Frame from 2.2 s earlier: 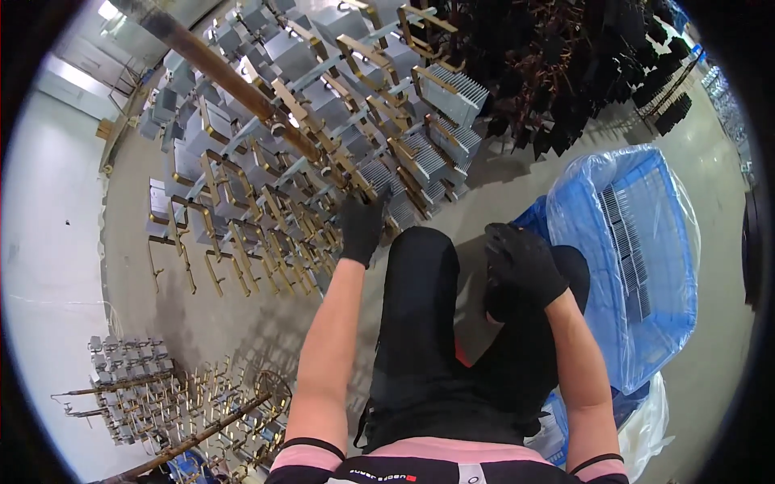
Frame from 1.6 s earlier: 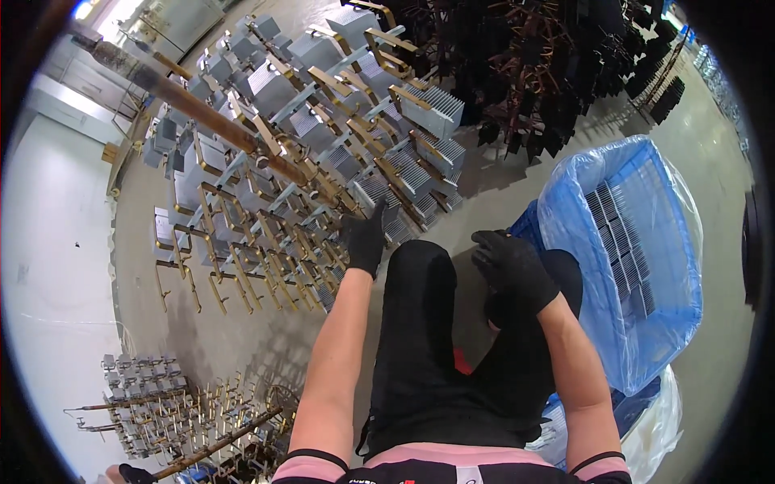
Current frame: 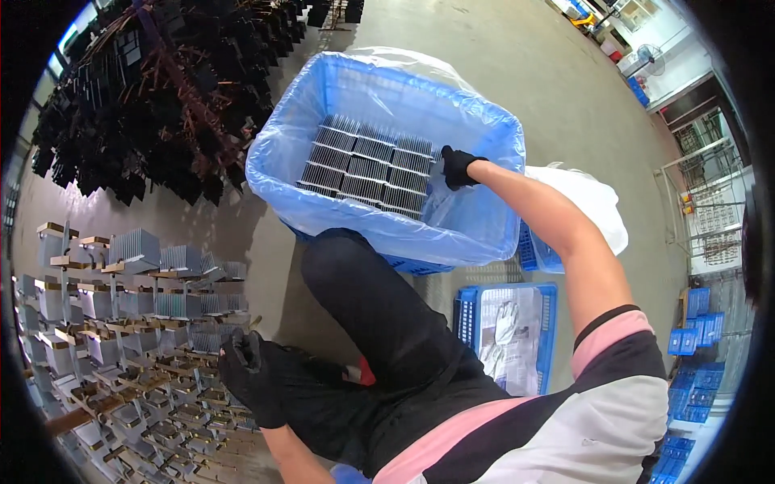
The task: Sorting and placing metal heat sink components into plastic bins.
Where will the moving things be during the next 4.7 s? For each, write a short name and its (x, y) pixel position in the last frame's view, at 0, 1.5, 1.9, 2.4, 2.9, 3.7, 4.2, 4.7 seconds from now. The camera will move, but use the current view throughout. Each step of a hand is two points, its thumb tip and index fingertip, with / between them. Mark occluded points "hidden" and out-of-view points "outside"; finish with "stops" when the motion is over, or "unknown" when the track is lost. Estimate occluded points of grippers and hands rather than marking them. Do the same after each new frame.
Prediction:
silver finned heat sink: (138, 249) (138, 249) (130, 245) (155, 193) (428, 149) (441, 184) hidden hidden
left hand: (248, 336)/(239, 334) (177, 303)/(179, 301) (135, 248)/(144, 260) (173, 286)/(175, 279) (249, 319)/(233, 313) (256, 317)/(243, 310) (233, 396)/(228, 399) (266, 414)/(273, 421)
right hand: (451, 183)/(447, 159) (221, 227)/(194, 188) (153, 267)/(134, 235) (170, 203)/(161, 167) (440, 170)/(436, 131) (452, 201)/(449, 183) (412, 167)/(411, 151) (350, 177)/(336, 163)

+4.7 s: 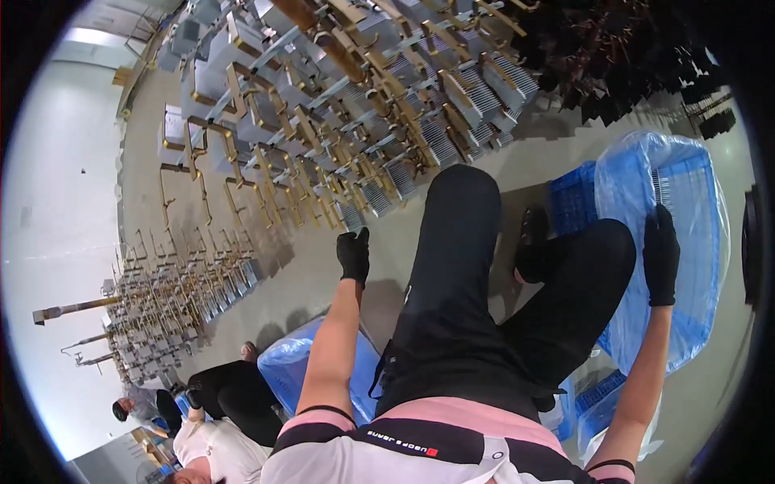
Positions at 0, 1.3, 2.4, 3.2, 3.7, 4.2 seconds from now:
silver finned heat sink: (351, 218) (360, 246) (648, 287) (625, 291) hidden hidden
left hand: (364, 228)/(359, 237) (356, 254)/(350, 254) (492, 190)/(476, 154) (489, 191)/(479, 162) (430, 160)/(420, 151) (460, 103)/(446, 101)
right hand: (651, 224)/(655, 207) (649, 214)/(658, 194) (644, 303)/(662, 282) (617, 316)/(621, 304) (659, 245)/(667, 241) (634, 201)/(647, 180)

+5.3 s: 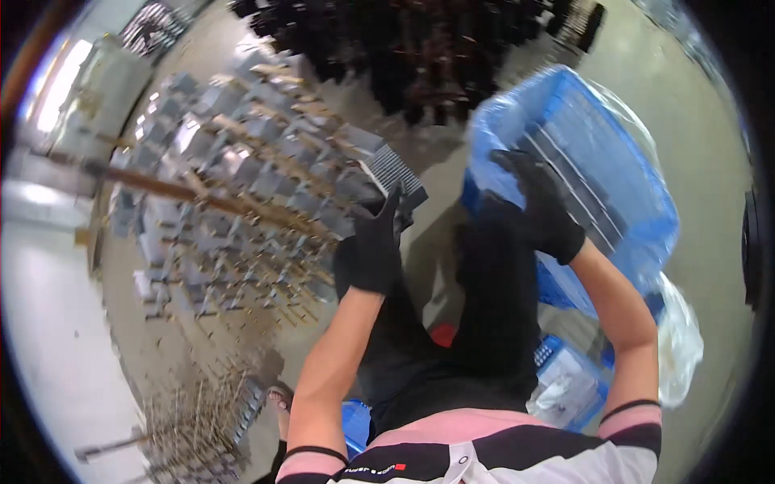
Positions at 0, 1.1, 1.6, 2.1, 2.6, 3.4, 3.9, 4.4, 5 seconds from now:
silver finned heat sink: (392, 175) (574, 254) (567, 258) (556, 259) hidden hidden hidden (581, 271) (581, 271)
left hand: (396, 219)/(380, 194) (363, 241)/(344, 224) (369, 242)/(346, 226) (366, 240)/(345, 224) (358, 238)/(334, 207) (540, 295)/(573, 270) (566, 302)/(588, 278) (573, 298)/(594, 280) (485, 121)/(487, 91)
right hand: (483, 197)/(488, 150) (579, 279)/(580, 249) (578, 282)/(578, 267) (565, 271)/(563, 261) (524, 226)/(526, 209) (573, 313)/(602, 301) (554, 296)/(577, 285) (617, 269)/(633, 259) (657, 226)/(651, 212)

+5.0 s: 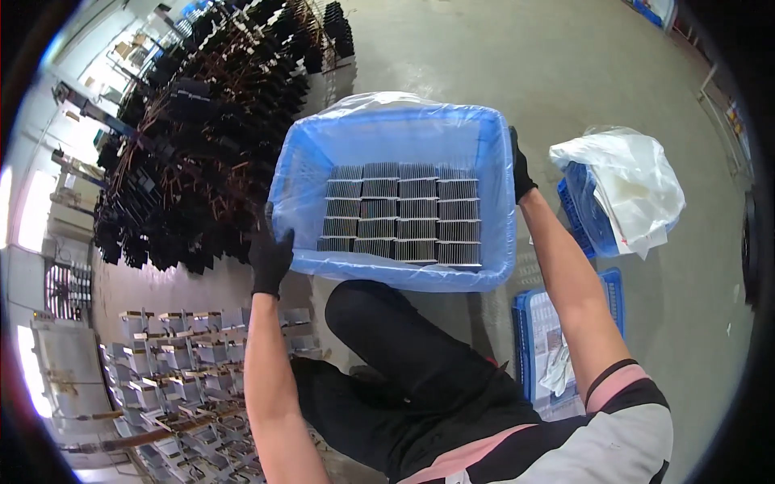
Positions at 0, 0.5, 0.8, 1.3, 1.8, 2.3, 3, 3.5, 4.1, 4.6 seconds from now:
large blue bin with plastic liner: (394, 197) (395, 203) (410, 196) (400, 209) (362, 222) stops
left hand: (288, 229)/(270, 207) (279, 240)/(267, 225) (293, 238)/(281, 223) (327, 295)/(303, 282) (342, 386)/(339, 383) (346, 389)/(336, 379) (311, 360)/(294, 349) (338, 349)/(335, 335) (327, 355)/(324, 341) (319, 371)/(313, 356)
right hand: (503, 134)/(489, 128) (503, 146)/(487, 154) (511, 140)/(498, 147) (298, 304)/(297, 316) (355, 451)/(363, 455) (388, 471)/(394, 474) (386, 454)/(388, 458) (414, 366)/(409, 362) (548, 374)/(547, 380) (514, 361)/(524, 356)

